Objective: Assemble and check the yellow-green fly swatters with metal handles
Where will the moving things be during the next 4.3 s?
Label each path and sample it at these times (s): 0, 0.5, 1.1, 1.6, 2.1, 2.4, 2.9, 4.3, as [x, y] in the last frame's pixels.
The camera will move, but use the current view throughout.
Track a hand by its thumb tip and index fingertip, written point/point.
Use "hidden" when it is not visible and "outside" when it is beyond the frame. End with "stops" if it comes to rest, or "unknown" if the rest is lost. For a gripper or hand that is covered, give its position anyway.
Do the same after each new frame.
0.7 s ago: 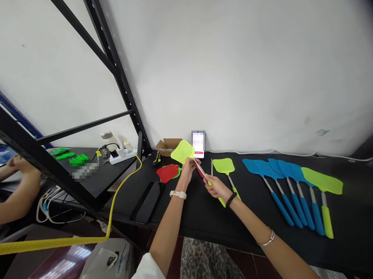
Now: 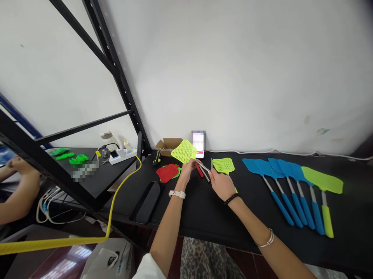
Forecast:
left hand: [195, 160]/[199, 162] [197, 160]/[202, 162] [196, 155]/[199, 158] [196, 157]/[198, 160] [195, 157]/[197, 160] [198, 157]/[201, 157] [195, 155]/[200, 154] [201, 158]/[203, 163]

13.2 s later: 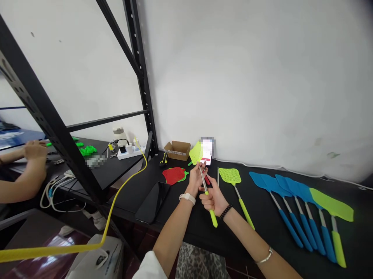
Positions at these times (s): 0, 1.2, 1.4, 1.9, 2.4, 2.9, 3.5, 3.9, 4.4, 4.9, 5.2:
yellow-green fly swatter with metal handle: [204, 182] [212, 176] [210, 180] [214, 196] [212, 201] [201, 182] [205, 183] [206, 183] [211, 176] [216, 178] [218, 176]
left hand: [201, 162]/[201, 166] [196, 160]/[204, 159] [187, 159]/[196, 156] [187, 160]/[197, 153] [190, 161]/[201, 156] [172, 167]/[179, 160] [175, 167]/[182, 160] [175, 165]/[183, 159] [183, 159]/[194, 154] [187, 159]/[198, 156] [190, 159]/[200, 158]
right hand: [209, 177]/[203, 190] [211, 179]/[211, 185] [209, 182]/[210, 191] [211, 193]/[217, 209] [207, 194]/[212, 208] [216, 193]/[216, 191] [216, 189]/[221, 196] [217, 189]/[222, 197] [225, 187]/[228, 190] [229, 188]/[230, 189] [232, 188]/[235, 187]

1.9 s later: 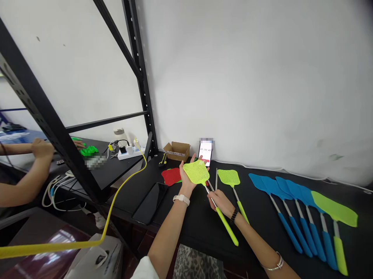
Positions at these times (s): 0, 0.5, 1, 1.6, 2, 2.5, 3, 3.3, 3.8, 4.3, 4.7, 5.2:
yellow-green fly swatter with metal handle: [211, 197] [209, 202] [199, 183] [202, 183] [203, 184] [208, 176] [213, 179] [215, 177] [217, 178] [220, 172] [259, 158] [260, 166]
left hand: [184, 161]/[195, 154] [187, 162]/[199, 156] [170, 168]/[178, 160] [173, 167]/[180, 160] [173, 166]/[181, 160] [180, 160]/[191, 155] [184, 159]/[196, 156] [188, 159]/[198, 158] [187, 158]/[201, 157] [194, 161]/[198, 158] [197, 163]/[202, 160] [214, 180]/[216, 180]
right hand: [208, 194]/[214, 210] [204, 195]/[209, 209] [212, 195]/[214, 192] [213, 191]/[218, 198] [214, 190]/[219, 198] [222, 188]/[225, 191] [226, 189]/[228, 190] [229, 189]/[232, 188] [233, 184]/[235, 192] [237, 184]/[238, 183] [264, 173]/[263, 175] [255, 175]/[255, 178]

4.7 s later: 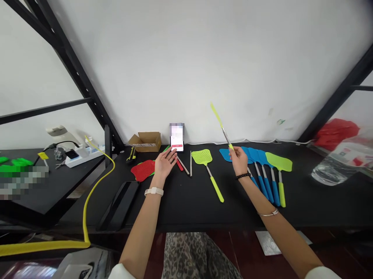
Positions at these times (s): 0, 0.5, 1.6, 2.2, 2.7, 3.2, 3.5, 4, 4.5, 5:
yellow-green fly swatter with metal handle: [225, 135] [226, 142] [203, 163] [201, 155] [203, 150] [230, 144] [238, 142] [216, 148] [206, 163] [220, 152]
yellow-green fly swatter with metal handle: [209, 171] [209, 171] [209, 171] [201, 160] [193, 156] [208, 160] [202, 157] [187, 156] [190, 160] [189, 155]
left hand: [167, 152]/[172, 148] [188, 165]/[190, 164] [192, 166]/[194, 168] [213, 177]/[207, 179] [207, 170]/[206, 170] [201, 175]/[202, 175] [200, 170]/[200, 170] [180, 163]/[179, 165] [177, 167]/[175, 171] [188, 161]/[187, 168]
right hand: [230, 148]/[230, 150] [223, 152]/[223, 154] [209, 175]/[215, 176] [203, 166]/[207, 169] [207, 160]/[206, 165] [231, 149]/[225, 153] [234, 150]/[231, 151] [222, 157]/[226, 162] [213, 168]/[217, 170] [218, 155]/[216, 156]

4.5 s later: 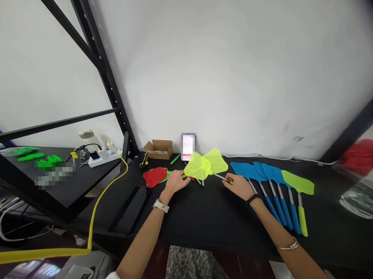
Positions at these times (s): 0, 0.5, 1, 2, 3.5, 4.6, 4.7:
yellow-green fly swatter with metal handle: [217, 175] [232, 165] [217, 178] [208, 178] [211, 176] [216, 176] [215, 176]
yellow-green fly swatter with metal handle: [200, 170] [200, 165] [210, 178] [204, 184] [215, 169] [221, 172] [221, 172]
yellow-green fly swatter with metal handle: [300, 200] [300, 200] [300, 200] [300, 200] [226, 165] [223, 166] [223, 168]
left hand: [188, 176]/[185, 180] [199, 171]/[198, 179] [212, 184]/[210, 192] [213, 186]/[215, 188] [221, 173]/[217, 182] [223, 184]/[219, 184] [223, 184]/[219, 184]
right hand: [224, 180]/[228, 183] [229, 168]/[227, 168] [215, 178]/[212, 180] [215, 184]/[211, 184] [224, 168]/[223, 161] [218, 177]/[211, 167] [218, 177]/[211, 167]

